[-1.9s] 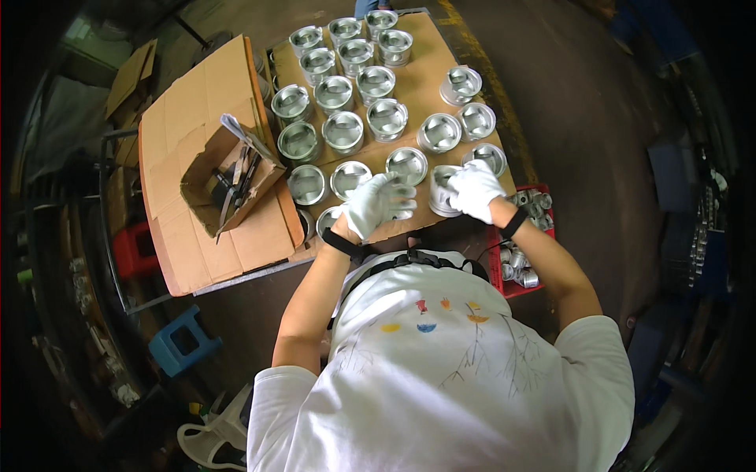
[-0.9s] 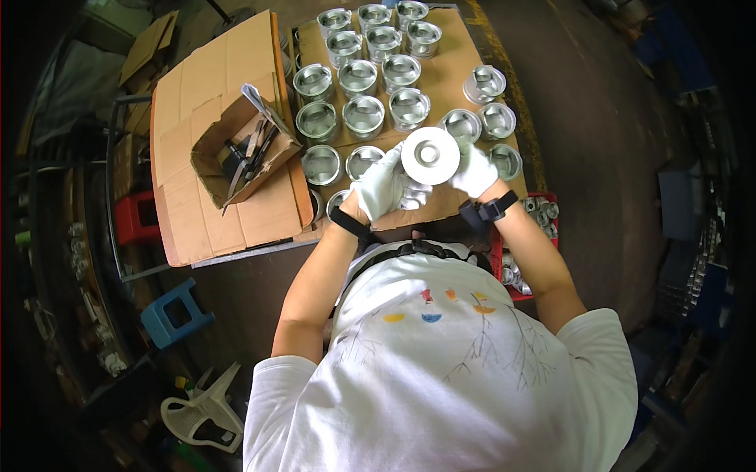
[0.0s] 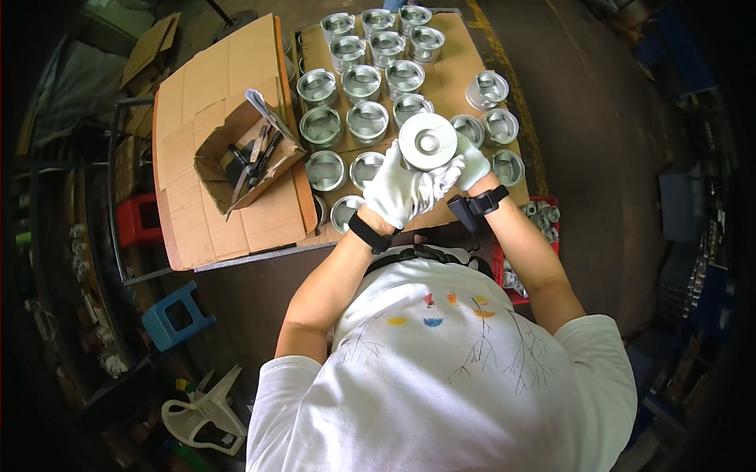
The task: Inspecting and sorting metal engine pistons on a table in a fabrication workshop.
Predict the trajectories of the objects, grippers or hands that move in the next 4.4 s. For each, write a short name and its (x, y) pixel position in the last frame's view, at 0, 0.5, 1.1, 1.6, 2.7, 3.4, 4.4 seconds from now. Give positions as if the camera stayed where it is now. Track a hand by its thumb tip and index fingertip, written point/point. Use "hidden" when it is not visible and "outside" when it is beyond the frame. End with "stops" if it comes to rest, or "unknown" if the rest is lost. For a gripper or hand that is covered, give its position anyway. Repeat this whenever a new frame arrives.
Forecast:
silver metal piston: (428, 142) (421, 150) (422, 148) (434, 166) (467, 189) stops
silver metal piston: (412, 109) (412, 109) (412, 109) (412, 109) (412, 109) (414, 123) (425, 135)
left hand: (404, 144)/(444, 139) (400, 144)/(436, 141) (396, 134)/(429, 131) (406, 142)/(427, 144) (426, 182)/(437, 192) (379, 170)/(398, 173) (393, 121)/(433, 127)
right hand: (450, 125)/(431, 126) (453, 140)/(446, 115) (444, 144)/(436, 136) (442, 145)/(428, 138) (477, 186)/(478, 190) (419, 123)/(426, 119) (442, 151)/(429, 133)

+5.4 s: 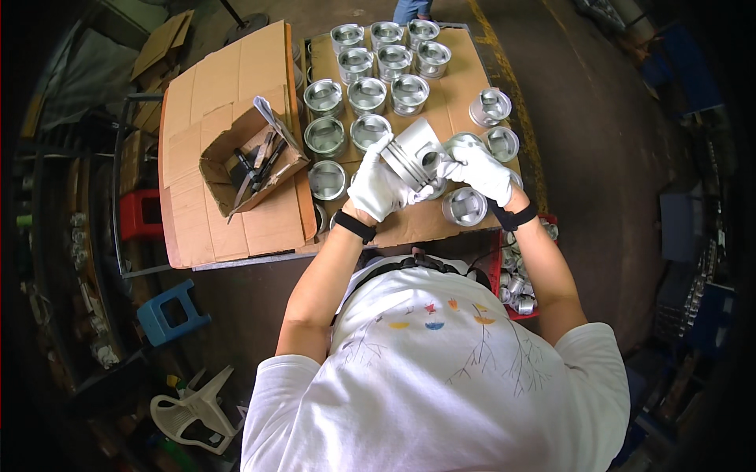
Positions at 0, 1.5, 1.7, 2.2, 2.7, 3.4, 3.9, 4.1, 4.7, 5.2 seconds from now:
silver metal piston: (415, 155) (412, 147) (411, 150) (424, 166) (417, 168) (454, 112) (458, 107) stops
silver metal piston: (409, 93) (409, 93) (409, 93) (409, 93) (409, 93) (409, 93) (413, 92) (409, 95) (447, 129) (428, 156)
left hand: (390, 136)/(422, 136) (415, 179)/(396, 135) (407, 172)/(397, 138) (395, 145)/(421, 148) (391, 146)/(423, 145) (369, 155)/(398, 157) (368, 158)/(394, 158) (356, 164)/(381, 161) (407, 137)/(435, 144) (402, 137)/(438, 142)
right hand: (448, 171)/(443, 166) (447, 169)/(438, 157) (443, 167)/(436, 159) (441, 146)/(425, 133) (440, 157)/(438, 166) (458, 110)/(460, 117) (412, 108)/(413, 102) (412, 100)/(416, 97) (462, 127)/(455, 120) (456, 128)/(443, 120)

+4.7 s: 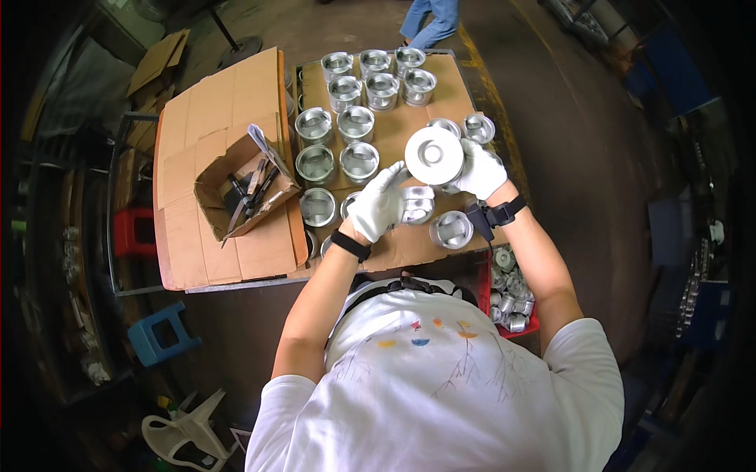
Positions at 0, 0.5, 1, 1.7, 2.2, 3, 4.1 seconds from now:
silver metal piston: (433, 156) (415, 182) (411, 173) (407, 174) (405, 169) (404, 175) (412, 142)
left hand: (395, 164)/(422, 170) (390, 165)/(424, 168) (395, 178)/(421, 165) (377, 165)/(409, 158) (398, 182)/(399, 158) (373, 161)/(409, 158) (377, 185)/(395, 180)
right hand: (447, 153)/(441, 146) (442, 154)/(429, 146) (416, 171)/(403, 169) (430, 162)/(421, 149) (431, 155)/(422, 149) (423, 163)/(418, 163) (428, 138)/(425, 140)

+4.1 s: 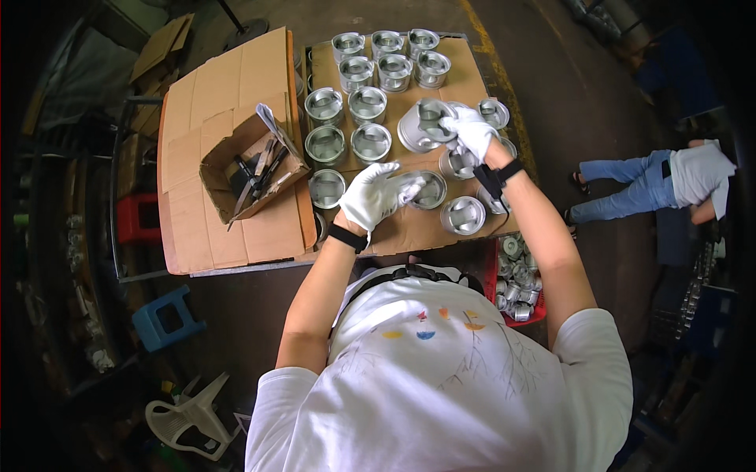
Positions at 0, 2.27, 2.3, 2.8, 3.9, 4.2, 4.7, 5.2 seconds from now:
silver metal piston: (431, 70) (436, 163) (434, 160) (430, 152) (428, 147) (428, 148) (436, 161) (424, 173)
left hand: (388, 167)/(407, 163) (416, 141)/(451, 150) (408, 140)/(448, 147) (410, 146)/(448, 144) (398, 136)/(428, 135) (398, 134)/(438, 134) (409, 147)/(432, 145) (397, 149)/(433, 156)
right hand: (441, 121)/(438, 123) (461, 134)/(447, 126) (462, 132)/(448, 122) (440, 150)/(423, 144) (451, 138)/(444, 131) (455, 144)/(447, 139) (453, 130)/(439, 114) (451, 166)/(441, 170)

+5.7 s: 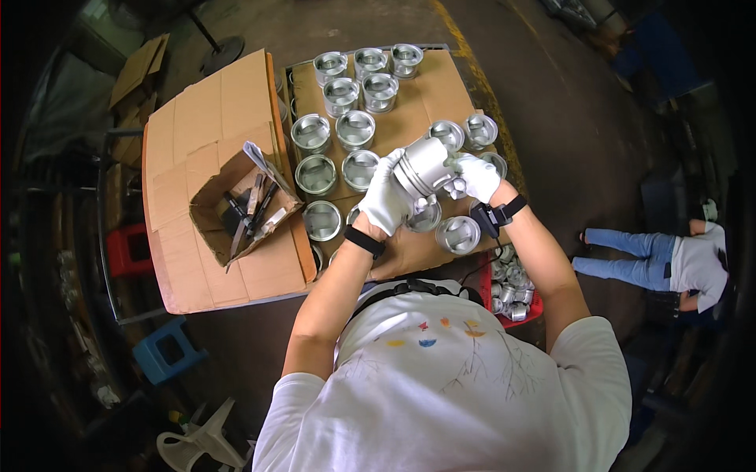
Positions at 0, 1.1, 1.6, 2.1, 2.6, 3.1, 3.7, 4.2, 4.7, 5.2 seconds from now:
silver metal piston: (424, 168) (451, 98) stops
silver metal piston: (406, 60) (401, 58) (421, 59) (472, 94) (432, 190) (412, 185) (416, 188) (415, 174) (402, 171) (420, 186)
left hand: (397, 151)/(424, 150) (386, 193)/(403, 189) (361, 204)/(377, 198) (394, 180)/(416, 177) (406, 160)/(448, 171) (384, 177)/(432, 180) (388, 173)/(432, 174) (386, 163)/(416, 156) (374, 155)/(413, 154) (390, 169)/(410, 163)
right hand: (444, 162)/(438, 164) (408, 66)/(410, 62) (425, 60)/(423, 60) (492, 90)/(484, 87) (448, 155)/(433, 146) (426, 162)/(407, 162) (442, 148)/(421, 145) (440, 156)/(428, 148) (431, 170)/(430, 169) (430, 154)/(413, 142)

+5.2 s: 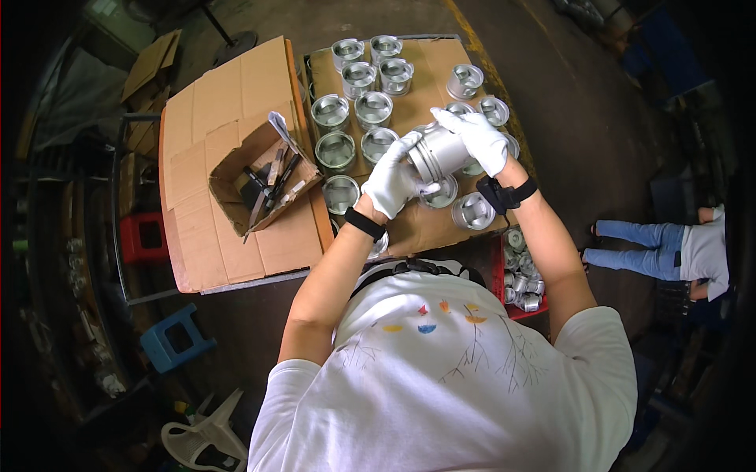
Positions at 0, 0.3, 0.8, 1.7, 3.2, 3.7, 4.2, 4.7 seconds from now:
silver metal piston: (438, 153) (432, 149) (448, 145) (424, 148) (415, 161) (413, 158) (416, 158) (407, 150)
left hand: (410, 137)/(428, 135) (402, 131)/(440, 136) (423, 126)/(456, 134) (434, 165)/(418, 139) (390, 148)/(412, 140) (387, 145)/(414, 137) (390, 140)/(422, 136) (382, 133)/(409, 129)
right hand: (446, 128)/(430, 116) (458, 127)/(453, 121) (470, 138)/(457, 137) (445, 140)/(440, 138) (403, 147)/(417, 139) (400, 129)/(413, 137) (404, 124)/(417, 132) (402, 119)/(408, 127)

